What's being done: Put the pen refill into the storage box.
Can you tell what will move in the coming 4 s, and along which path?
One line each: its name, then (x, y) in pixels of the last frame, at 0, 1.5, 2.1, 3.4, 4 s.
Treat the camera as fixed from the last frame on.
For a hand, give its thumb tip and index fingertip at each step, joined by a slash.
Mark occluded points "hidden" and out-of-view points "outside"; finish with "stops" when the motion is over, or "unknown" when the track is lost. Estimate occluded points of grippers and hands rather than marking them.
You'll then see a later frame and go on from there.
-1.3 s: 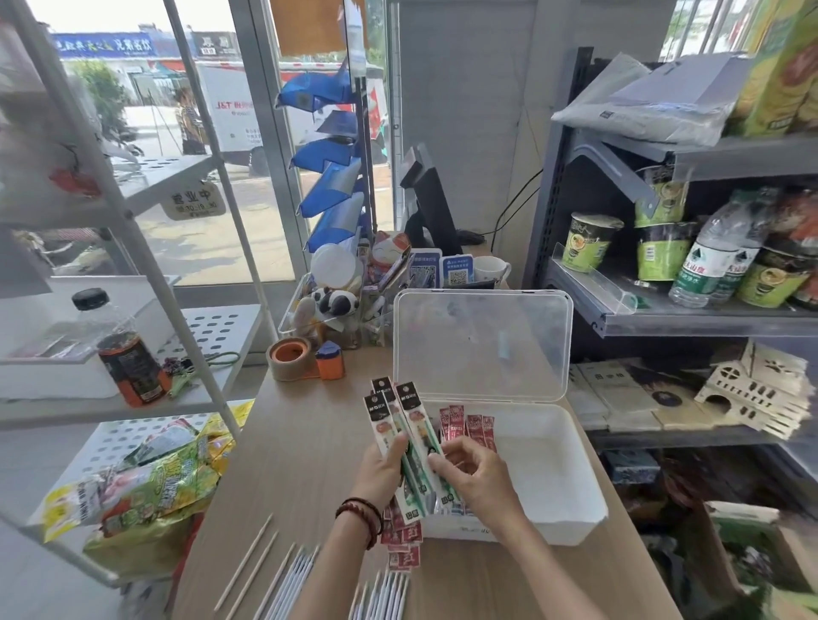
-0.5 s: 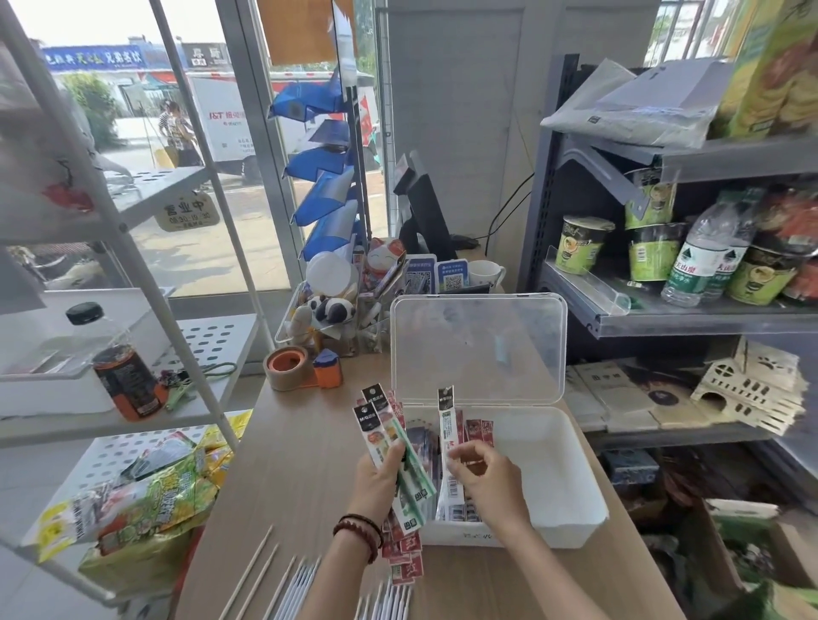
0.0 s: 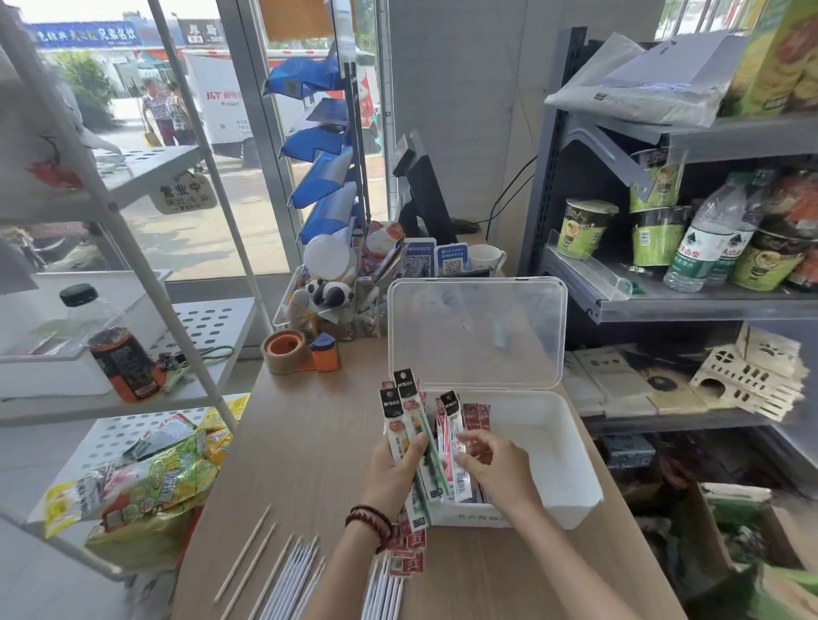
black-topped refill packet: (459, 445) (422, 434) (423, 438) (442, 431) (447, 452)
black-topped refill packet: (422, 435) (417, 448) (416, 458) (424, 448) (421, 445)
right hand: (454, 450)/(454, 433) (443, 453)/(463, 449) (455, 457)/(470, 467) (438, 446)/(454, 427) (442, 437)/(448, 448)

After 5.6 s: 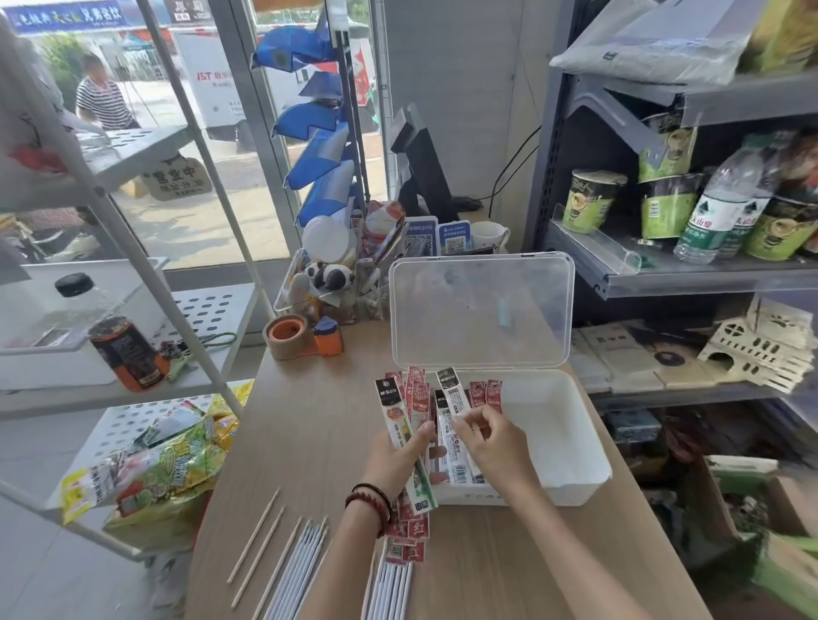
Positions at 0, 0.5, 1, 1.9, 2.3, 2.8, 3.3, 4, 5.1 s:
black-topped refill packet: (405, 445) (402, 444) (409, 435) (433, 425) (445, 416) (459, 418) (470, 407) (466, 432) hidden
red refill packet: (401, 499) (402, 501) (410, 492) (411, 483) (410, 479) (412, 478) (411, 478) (408, 477) (450, 470)
left hand: (435, 424)/(437, 428) (433, 420)/(433, 428) (407, 397)/(429, 421) (430, 432)/(436, 421) (432, 426)/(437, 409) (425, 424)/(429, 410) (425, 426)/(428, 413) (429, 427)/(430, 415) (481, 422)/(473, 408)
right hand: (454, 419)/(461, 427) (452, 444)/(460, 411) (429, 442)/(433, 433) (429, 431)/(436, 416) (443, 417)/(449, 413) (458, 412)/(469, 407) (472, 409)/(471, 405) (465, 416)/(464, 411) (482, 428)/(487, 421)

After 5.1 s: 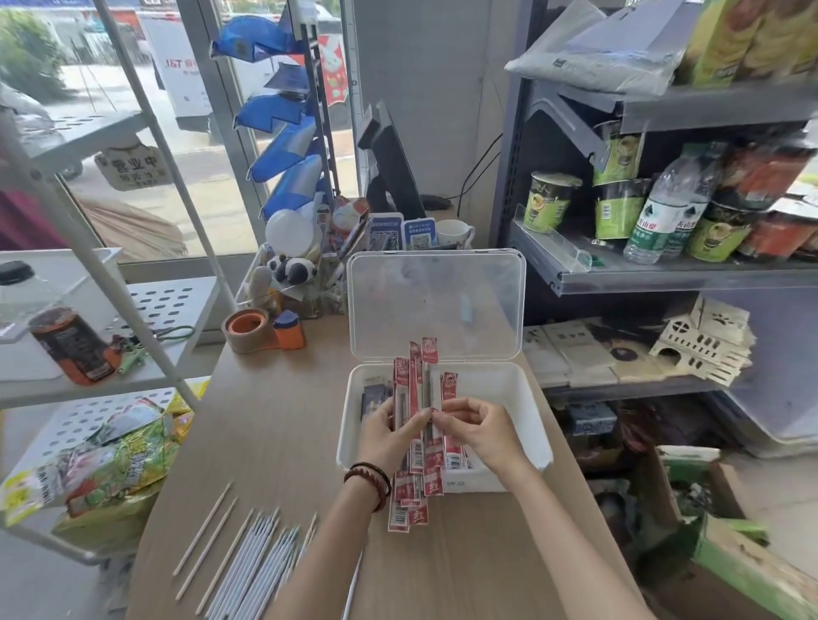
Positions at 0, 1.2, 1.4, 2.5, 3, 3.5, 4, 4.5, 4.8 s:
red refill packet: hidden (421, 423) (420, 421) (449, 416) (441, 417) (441, 422) (447, 421) (448, 412) (440, 421)
left hand: (432, 411)/(425, 398) (420, 407)/(416, 400) (420, 402)/(415, 396) (425, 403)/(426, 404) (416, 399)/(419, 402) stops
right hand: (432, 417)/(439, 411) (444, 413)/(448, 417) (439, 398)/(440, 410) (442, 408)/(444, 413) (434, 415)/(442, 392) (440, 437)/(450, 411) (446, 430)/(467, 431) (437, 415)/(460, 401) (429, 429)/(447, 414)

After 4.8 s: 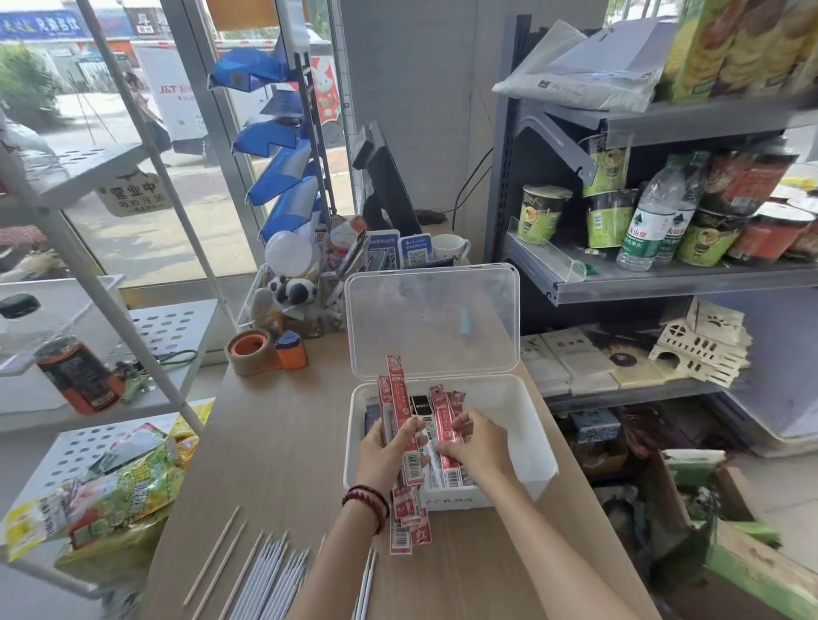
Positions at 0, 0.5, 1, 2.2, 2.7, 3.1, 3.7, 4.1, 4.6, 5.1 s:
red refill packet: (404, 418) (406, 418) (389, 401) (447, 422) (443, 434) hidden hidden hidden hidden hidden
red refill packet: hidden hidden hidden hidden hidden (413, 427) (452, 425) (458, 422) stops
red refill packet: hidden hidden hidden hidden hidden (399, 407) (433, 409) (427, 413) stops
red refill packet: (397, 479) (398, 479) (386, 463) (382, 471) (379, 469) (389, 460) (407, 465) stops
left hand: (418, 419)/(417, 420) (418, 421)/(417, 423) (400, 401)/(407, 405) (414, 424)/(406, 416) (408, 419)/(400, 414) (412, 403)/(412, 404) (435, 432)/(429, 420) (431, 431)/(424, 421) stops
right hand: (434, 444)/(451, 428) (427, 439)/(450, 417) (386, 431)/(404, 411) (439, 450)/(447, 403) (436, 440)/(446, 429) (390, 446)/(413, 425) (431, 437)/(445, 432) (449, 410)/(453, 426) (458, 407)/(462, 419) (442, 421)/(459, 420)

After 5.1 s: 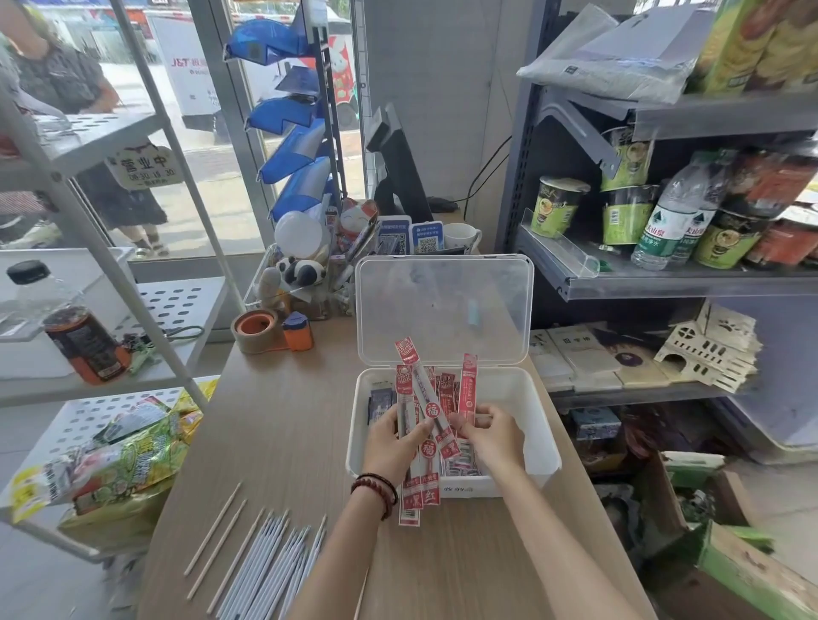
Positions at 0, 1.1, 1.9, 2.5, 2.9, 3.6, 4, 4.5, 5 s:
red refill packet: (428, 399) (447, 403) (458, 417) (447, 425) (448, 424) (448, 424) hidden hidden hidden
red refill packet: hidden (428, 443) (426, 440) (426, 440) (428, 437) (470, 408) (454, 420) (450, 421) (447, 399)
left hand: (433, 418)/(428, 407) (436, 424)/(434, 411) (433, 420)/(429, 410) (431, 419)/(429, 409) (433, 418)/(429, 408) (428, 415)/(433, 422) (419, 407)/(424, 412) (402, 402)/(419, 417) (429, 407)/(414, 419)
right hand: (447, 411)/(464, 410) (441, 412)/(449, 419) (449, 426)/(458, 397) (442, 437)/(454, 401) (438, 415)/(441, 416) (462, 408)/(468, 422) (446, 422)/(455, 405) (440, 424)/(460, 393) (416, 440)/(428, 424)

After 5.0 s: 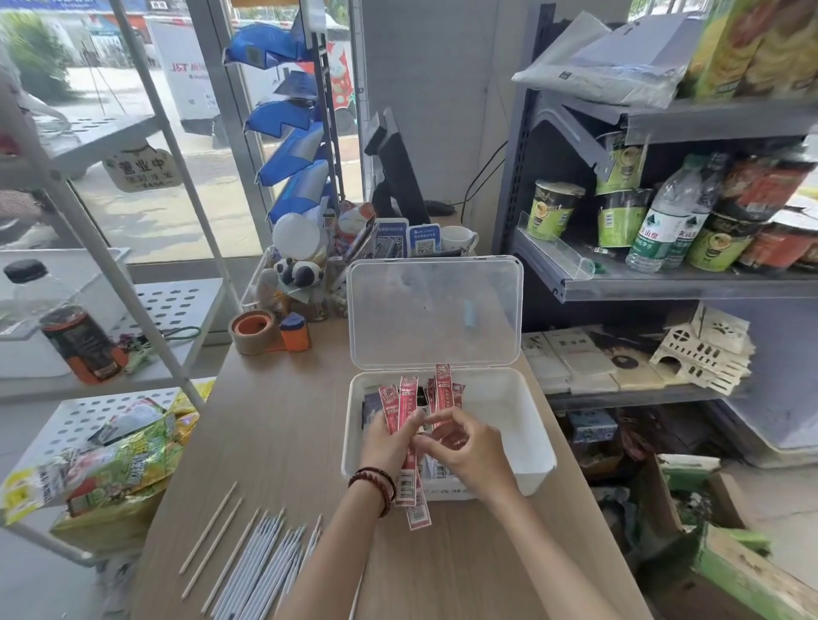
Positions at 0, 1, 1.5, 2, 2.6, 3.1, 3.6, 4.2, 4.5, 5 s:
red refill packet: (408, 440) (451, 420) (448, 425) (451, 423) hidden hidden hidden hidden hidden hidden
red refill packet: (404, 458) (420, 455) (426, 469) (418, 434) (461, 408) (455, 422) stops
bunch of loose white refills: (268, 568) (268, 568) (268, 568) (268, 568) (268, 568) (268, 568) (268, 568) (270, 607) (278, 601) (307, 588)
left hand: (426, 407)/(410, 419) (419, 417)/(410, 416) (427, 429)/(411, 414) (414, 403)/(406, 403) (439, 386)/(434, 381) (368, 394)/(371, 380) (218, 509)/(218, 491) (263, 524)/(219, 506) (294, 572)/(246, 540) (362, 606)/(297, 545)
right hand: (412, 439)/(424, 423) (449, 425)/(457, 400) (450, 429)/(448, 400) (448, 418)/(445, 411) (452, 417)/(462, 389) (438, 433)/(458, 404) (345, 485)/(348, 475) (352, 595)/(348, 554) (350, 596)/(348, 554) (361, 596)/(349, 559)

